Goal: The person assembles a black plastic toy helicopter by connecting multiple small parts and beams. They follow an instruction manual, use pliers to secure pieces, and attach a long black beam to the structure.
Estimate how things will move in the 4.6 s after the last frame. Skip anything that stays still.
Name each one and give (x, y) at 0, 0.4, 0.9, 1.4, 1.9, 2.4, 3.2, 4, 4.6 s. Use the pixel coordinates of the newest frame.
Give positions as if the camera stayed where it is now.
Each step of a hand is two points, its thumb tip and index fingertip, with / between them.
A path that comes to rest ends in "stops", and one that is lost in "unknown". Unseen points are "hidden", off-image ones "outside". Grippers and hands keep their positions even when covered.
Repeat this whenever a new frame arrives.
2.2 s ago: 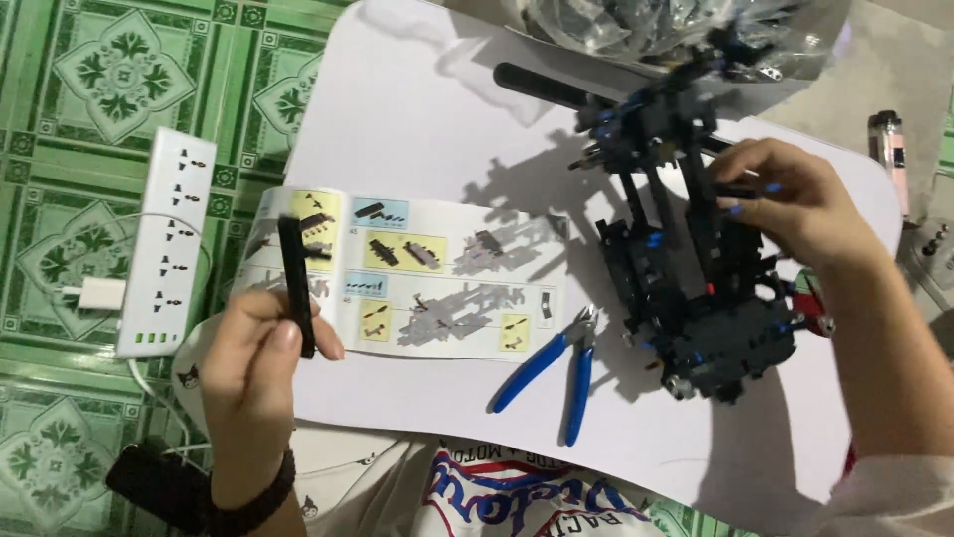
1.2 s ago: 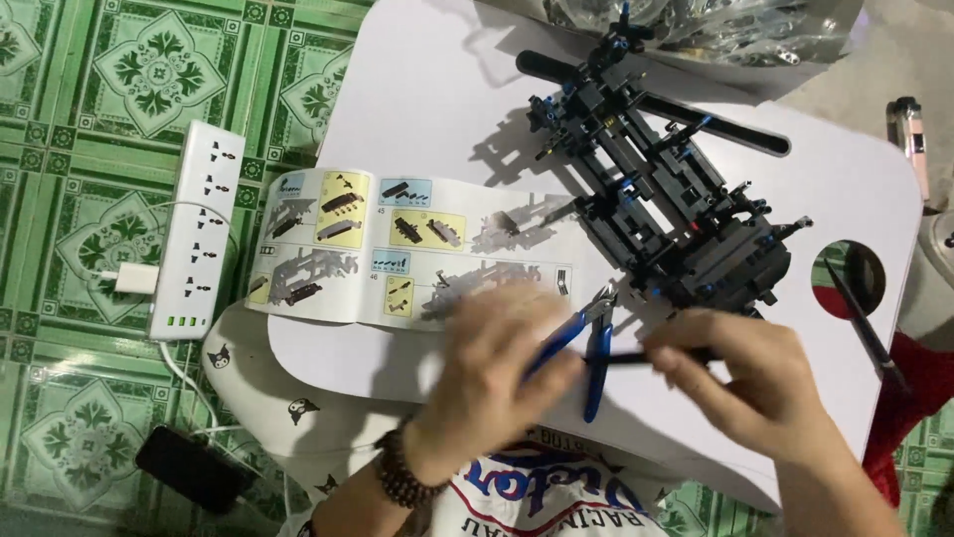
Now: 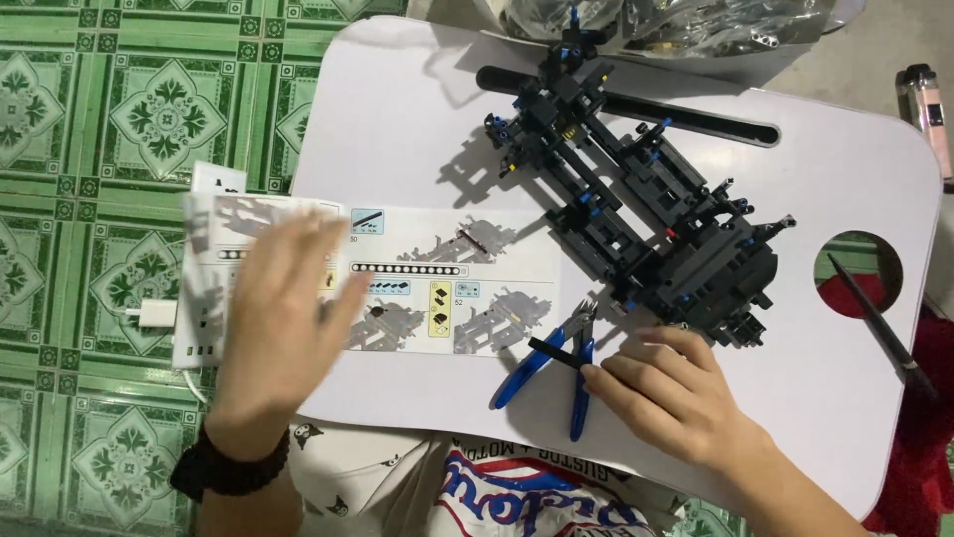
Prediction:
black toy model frame: (634, 201) (634, 201) (618, 215) (607, 206) (599, 190) (534, 232) (544, 250) (574, 258) (666, 310)
long black beam: (578, 362) (585, 361) (582, 361) (350, 118) (471, 21) (332, 190) (591, 265) (655, 269) (657, 273)
left hand: (369, 274)/(340, 219) (568, 370)/(562, 359) (563, 384)/(553, 372) (376, 152)/(409, 165) (499, 97)/(480, 79) (405, 254)/(403, 211) (573, 309)/(614, 272) (521, 307)/(501, 203) (629, 394)/(584, 266)
right hand: (589, 380)/(587, 370) (596, 387)/(600, 375) (644, 362)/(705, 258) (662, 364)/(683, 264) (695, 322)/(764, 185) (708, 239)/(703, 113) (566, 387)/(588, 299) (656, 291)/(649, 268) (713, 306)/(699, 288)

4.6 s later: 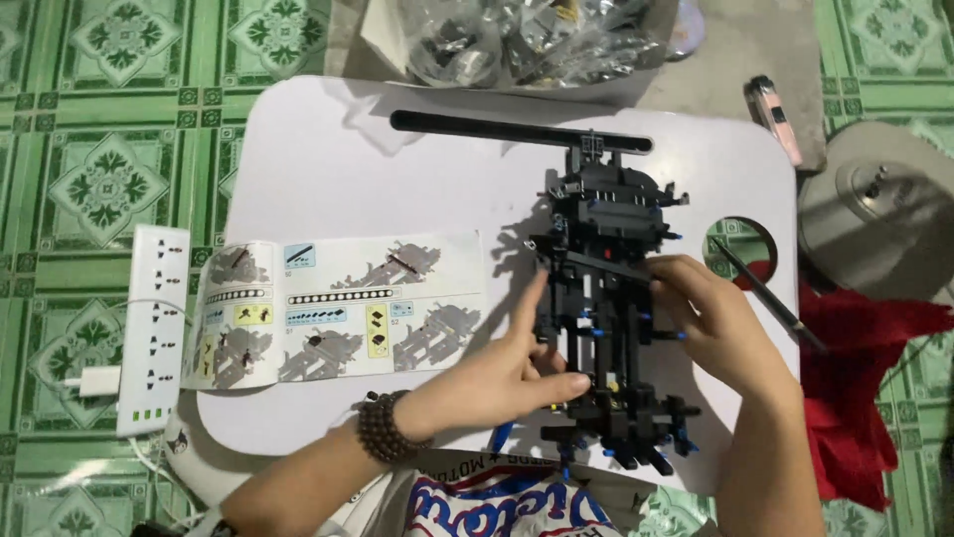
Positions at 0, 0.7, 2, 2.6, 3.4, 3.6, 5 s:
long black beam: (604, 264) (607, 284) (602, 284) (601, 292) (609, 297) (605, 298) (604, 279)
left hand: (579, 381)/(534, 263) (561, 280)/(558, 263) (554, 272)/(561, 294) (559, 285)/(574, 259) (552, 291)/(575, 261) (556, 300)/(572, 257) (574, 281)/(576, 256)

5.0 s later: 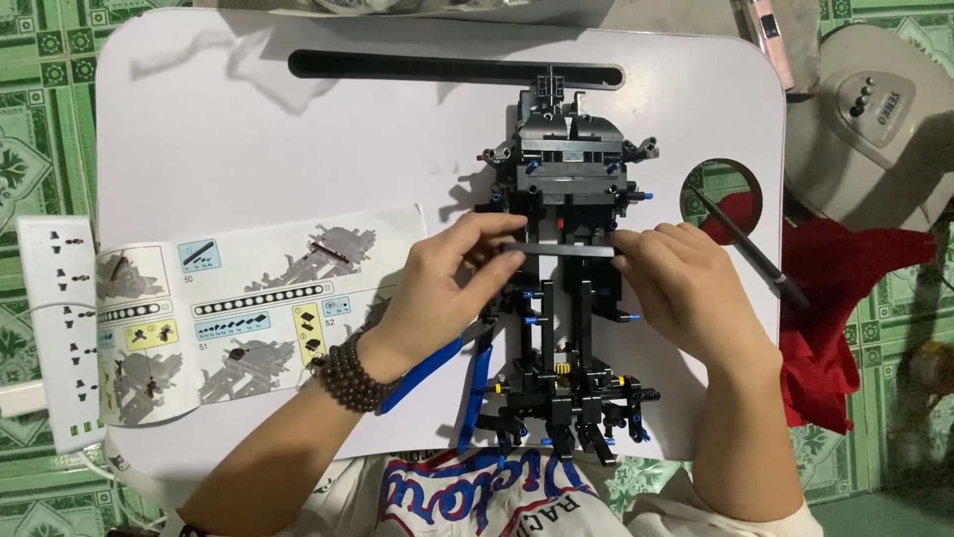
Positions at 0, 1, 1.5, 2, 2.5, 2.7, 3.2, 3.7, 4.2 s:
long black beam: (559, 249) (578, 233) (584, 225) (567, 225) (564, 247) (559, 242) (555, 240) (551, 236) (552, 246)
left hand: (523, 258)/(524, 226) (523, 237)/(518, 229) (525, 227)/(504, 205) (532, 226)/(493, 161) (517, 242)/(511, 243) (526, 263)/(535, 216) (532, 259)/(528, 214) (536, 245)/(515, 257) (526, 250)/(512, 279)
right hand: (619, 251)/(608, 245) (634, 233)/(633, 226) (633, 224)/(638, 221) (618, 237)/(633, 212) (612, 253)/(607, 238) (612, 250)/(602, 239) (607, 254)/(598, 232) (598, 259)/(593, 239) (591, 261)/(585, 232)

